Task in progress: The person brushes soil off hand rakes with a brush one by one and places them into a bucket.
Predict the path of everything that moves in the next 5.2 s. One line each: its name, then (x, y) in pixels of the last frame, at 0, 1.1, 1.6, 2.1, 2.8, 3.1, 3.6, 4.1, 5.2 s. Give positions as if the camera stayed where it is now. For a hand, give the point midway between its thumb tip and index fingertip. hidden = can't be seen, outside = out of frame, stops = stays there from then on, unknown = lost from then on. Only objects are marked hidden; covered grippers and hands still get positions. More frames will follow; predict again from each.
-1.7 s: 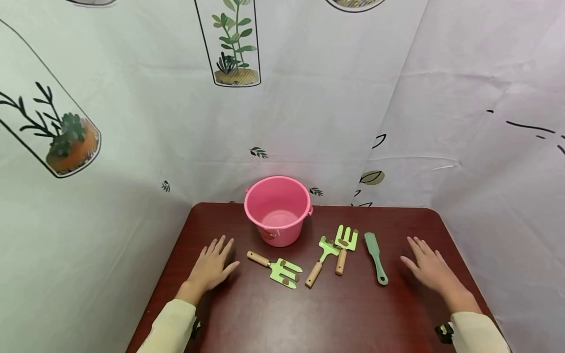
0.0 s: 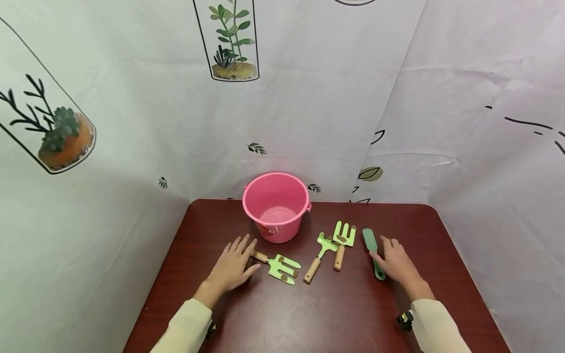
green hand rake with wooden handle: (275, 264) (275, 264) (275, 264) (275, 264) (275, 264) (275, 264) (274, 264) (274, 264) (283, 255)
green cleaning brush: (373, 251) (374, 251) (375, 250) (377, 248) (377, 248) (380, 249) (383, 250) stops
left hand: (252, 255) (262, 260) (259, 261) (259, 261) (260, 261) (262, 260) (261, 259) (260, 262) (270, 257)

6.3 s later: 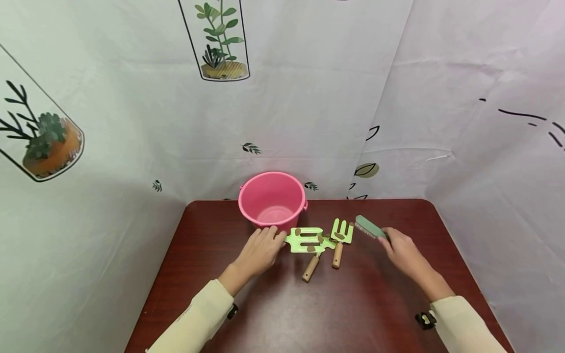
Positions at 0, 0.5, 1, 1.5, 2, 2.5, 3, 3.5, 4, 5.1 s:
green hand rake with wooden handle: (293, 239) (299, 230) (305, 221) (308, 217) stops
green cleaning brush: (382, 234) (375, 230) (365, 225) (353, 223) (341, 225) (340, 224) (341, 224) (347, 219) (352, 216) (352, 218)
left hand: (278, 240) (284, 232) (286, 224) (291, 219) (296, 217) (300, 216) (300, 217) (299, 218) (298, 218) (294, 221)
right hand: (380, 237) (371, 230) (361, 226) (349, 223) (336, 226) (335, 226) (336, 225) (344, 220) (349, 218) (348, 219)

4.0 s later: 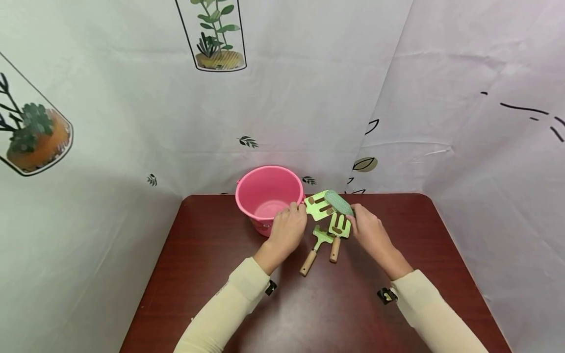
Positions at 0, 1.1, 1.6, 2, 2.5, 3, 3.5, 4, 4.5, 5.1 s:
green cleaning brush: (350, 212) (351, 213) (334, 223) (337, 219) (342, 216) (349, 212) (359, 210) (343, 219) (332, 224) (337, 220)
right hand: (348, 213) (347, 215) (330, 224) (332, 221) (338, 216) (345, 213) (356, 210) (338, 220) (328, 225) (333, 221)

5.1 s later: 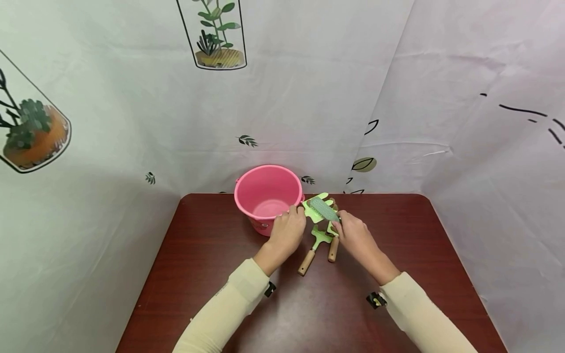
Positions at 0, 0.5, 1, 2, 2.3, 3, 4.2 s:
green cleaning brush: (336, 220) (344, 216) (353, 215) (336, 221) (332, 223) (336, 219) (352, 215)
right hand: (332, 221) (342, 218) (349, 215) (332, 223) (329, 226) (332, 221) (348, 216)

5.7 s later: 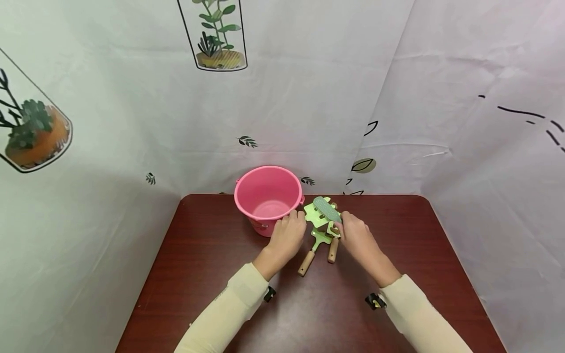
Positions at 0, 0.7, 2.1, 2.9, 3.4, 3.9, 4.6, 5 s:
green cleaning brush: (338, 219) (351, 214) (334, 223) (355, 213) (365, 209) (370, 209) (369, 211) (362, 214)
right hand: (337, 225) (350, 216) (331, 227) (353, 215) (364, 212) (368, 213) (368, 215) (358, 216)

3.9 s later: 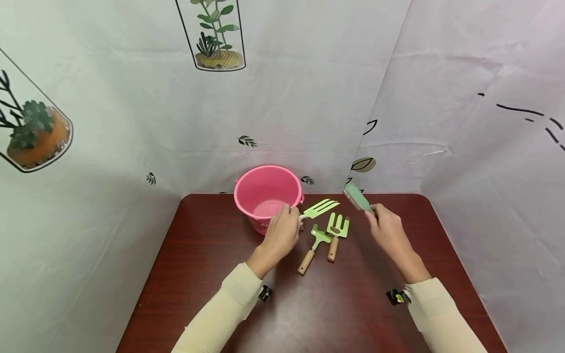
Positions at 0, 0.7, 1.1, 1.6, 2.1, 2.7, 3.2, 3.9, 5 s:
green cleaning brush: (369, 208) (368, 210) (361, 212) (343, 220) (336, 223) (338, 222) (343, 221) (353, 217) (335, 223)
right hand: (367, 212) (367, 214) (357, 215) (340, 223) (334, 227) (335, 226) (341, 225) (352, 222) (333, 228)

